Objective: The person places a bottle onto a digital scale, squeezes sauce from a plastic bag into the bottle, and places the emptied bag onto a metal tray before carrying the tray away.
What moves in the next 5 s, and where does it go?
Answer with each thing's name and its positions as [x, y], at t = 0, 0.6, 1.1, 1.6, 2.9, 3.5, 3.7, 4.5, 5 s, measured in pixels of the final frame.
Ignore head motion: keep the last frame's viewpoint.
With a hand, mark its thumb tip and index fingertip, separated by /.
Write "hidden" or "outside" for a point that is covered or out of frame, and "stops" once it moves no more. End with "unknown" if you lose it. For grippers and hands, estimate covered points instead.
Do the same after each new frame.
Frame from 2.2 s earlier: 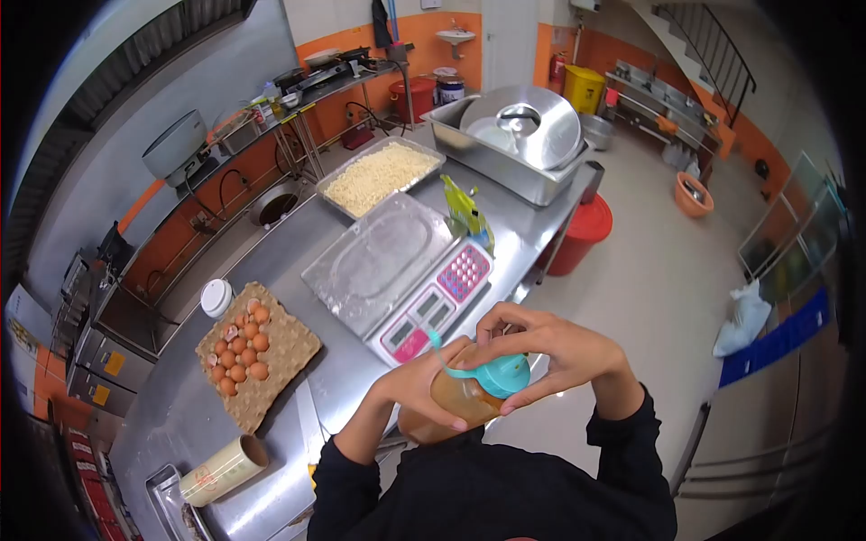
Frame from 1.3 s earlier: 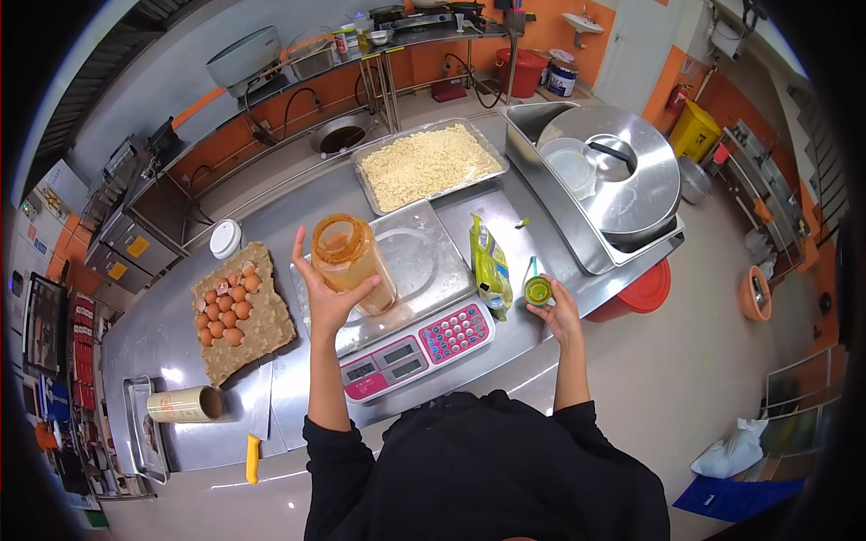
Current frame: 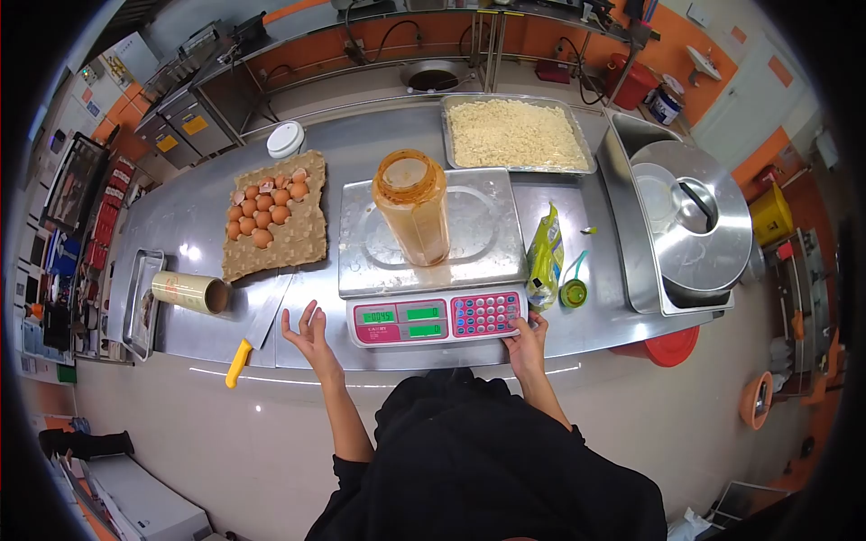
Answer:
plastic bag of brown sauce: [146, 304] [146, 304] [146, 304] [146, 304] [146, 309] [151, 308] [142, 304] [157, 296] [128, 292]
piece of clear cling film: hidden hidden hidden [113, 360] [109, 324] [109, 319] [104, 314] [116, 303] [97, 289]
left hand: [319, 315]/[289, 310] [316, 338]/[282, 334] [308, 387]/[286, 378] [238, 458]/[233, 450] [129, 328]/[125, 316] [137, 327]/[137, 323] [123, 317]/[125, 315] [128, 306]/[129, 308] [93, 273]/[95, 279]
right hand: [515, 320]/[530, 311] [511, 320]/[530, 316] [473, 352]/[481, 336] [223, 398]/[228, 401] [134, 330]/[133, 327] [130, 322]/[129, 316] [126, 318]/[122, 305] [148, 305]/[152, 293] [132, 309]/[132, 298]

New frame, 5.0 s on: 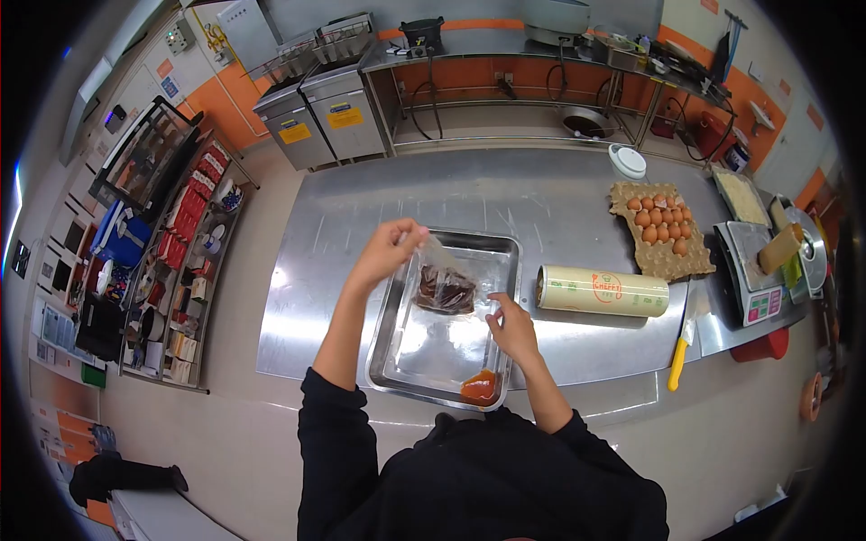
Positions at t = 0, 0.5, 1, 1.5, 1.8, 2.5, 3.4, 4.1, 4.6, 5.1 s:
plastic bag of brown sauce: [445, 289] [436, 293] [440, 338] [440, 332] [437, 330] [435, 332] [413, 314] [410, 318] [405, 295] [432, 259]
piece of clear cling film: [441, 265] [421, 257] [430, 278] [458, 283] [458, 287] [454, 290] [458, 309] [455, 309] [447, 311] [459, 319]
left hand: [429, 229]/[422, 245] [393, 217]/[395, 230] [416, 317]/[391, 290] [420, 352]/[415, 339] [419, 343]/[410, 335] [416, 347]/[413, 345] [381, 291]/[379, 301] [410, 290]/[403, 290] [391, 248]/[390, 263] [392, 198]/[401, 211]
right hand: [489, 318]/[492, 298] [440, 280]/[451, 257] [450, 246]/[445, 254] [490, 239]/[487, 228] [449, 305]/[445, 295] [456, 336]/[444, 333] [502, 315]/[499, 313] [482, 304]/[477, 293] [459, 318]/[455, 308] [478, 353]/[474, 353]

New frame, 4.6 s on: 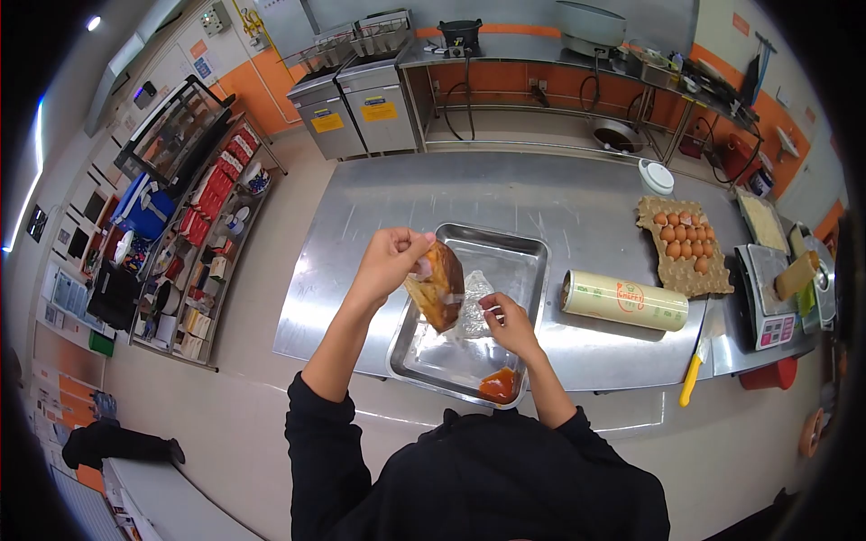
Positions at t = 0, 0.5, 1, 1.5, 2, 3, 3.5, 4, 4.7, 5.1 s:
plastic bag of brown sauce: [437, 285] [467, 253] [499, 241] [723, 391] [819, 382] hidden [837, 237] [839, 233] [835, 238] [834, 238]
left hand: [432, 235]/[429, 251] [441, 185]/[448, 199] [476, 163]/[475, 176] [806, 359]/[791, 349] unknown
right hand: [487, 313]/[484, 303] [501, 350]/[497, 350] [554, 260]/[562, 261] [718, 396]/[696, 370] [810, 422]/[807, 393] unknown

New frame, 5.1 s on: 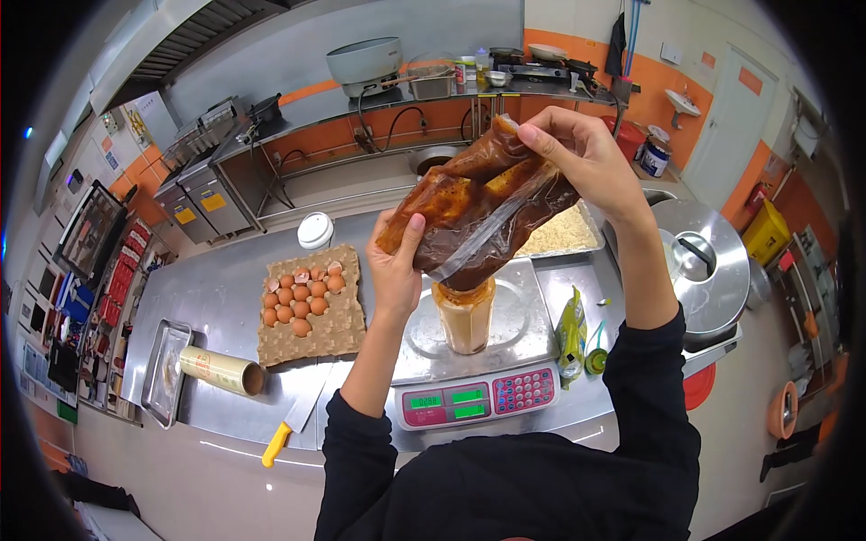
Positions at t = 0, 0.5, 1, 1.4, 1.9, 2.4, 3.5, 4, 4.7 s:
plastic bag of brown sauce: [479, 206] [486, 210] [486, 221] [488, 216] [494, 217] [496, 204] [487, 210] [490, 208] [506, 201]
left hand: [417, 219]/[417, 209] [418, 221]/[418, 215] [420, 221]/[420, 218] [416, 223]/[416, 218] [410, 225]/[411, 217] [401, 198]/[411, 170] [521, 134]/[511, 126] [529, 155]/[512, 146] [399, 248]/[392, 257]
right hand: [524, 135]/[519, 141] [527, 138]/[527, 135] [538, 156]/[544, 153] [554, 133]/[559, 122] [549, 141]/[534, 131] [543, 118]/[557, 116] [531, 95]/[544, 118] [529, 104]/[525, 128] [565, 88]/[568, 119]

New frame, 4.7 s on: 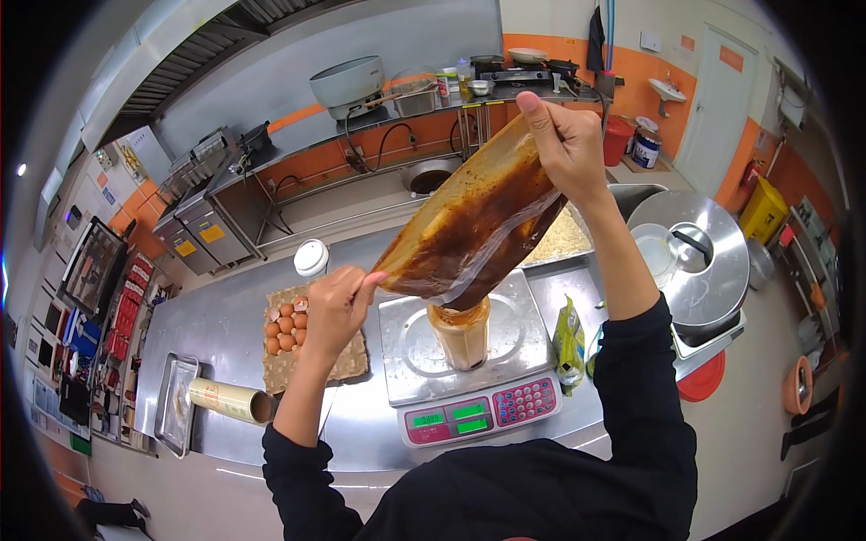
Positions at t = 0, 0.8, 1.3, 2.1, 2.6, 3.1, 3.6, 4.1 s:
plastic bag of brown sauce: [476, 223] [467, 233] [492, 208] [489, 217] [482, 233] [484, 226] [491, 227] [503, 248]
left hand: [380, 278]/[374, 286] [477, 201]/[472, 191] [423, 250]/[408, 242] [442, 264]/[423, 249] [526, 150]/[514, 154] [530, 145]/[517, 151] [546, 143]/[533, 144] [598, 196]/[571, 173]
right hand: [522, 102]/[531, 131] [507, 109]/[516, 131] [545, 100]/[558, 129] [515, 107]/[532, 131] [528, 120]/[520, 149] [550, 173]/[550, 177] [575, 199]/[581, 201] [582, 203]/[579, 205]

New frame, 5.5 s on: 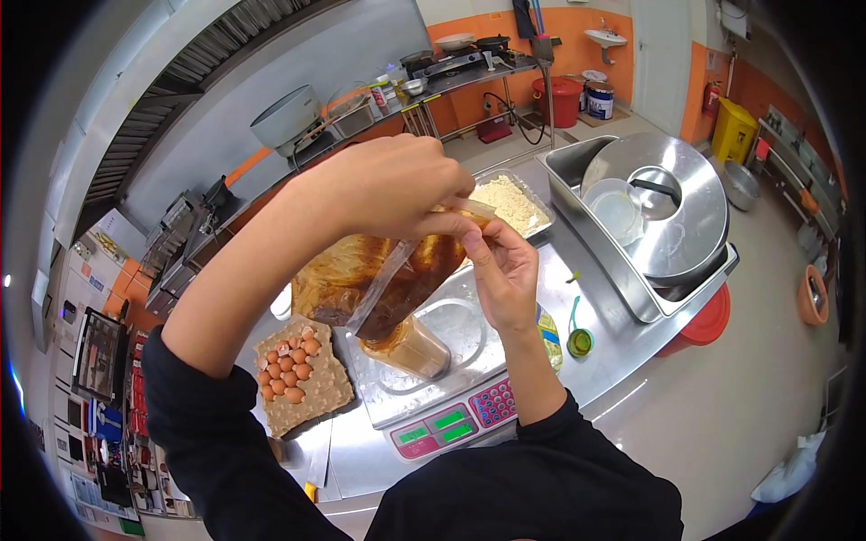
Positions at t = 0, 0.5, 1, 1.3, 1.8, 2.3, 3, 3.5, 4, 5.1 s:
plastic bag of brown sauce: [383, 273] [371, 273] [357, 280] [368, 275] [361, 281] [364, 277] [355, 280] [355, 284] [355, 287] [340, 298]
left hand: [458, 212]/[433, 205] [457, 207]/[427, 198] [460, 211]/[428, 200] [464, 207]/[432, 197] [451, 201]/[427, 192] [453, 200]/[431, 191] [406, 192]/[387, 190] [412, 220]/[397, 206] [405, 217]/[401, 207] [414, 191]/[378, 204]
right hand: [472, 234]/[464, 228] [414, 303]/[412, 294] [420, 234]/[412, 220] [411, 290]/[406, 281] [445, 227]/[427, 222] [417, 303]/[406, 289] [391, 250]/[390, 232] [418, 241]/[412, 221] [390, 305]/[384, 291] [370, 249]/[376, 203]

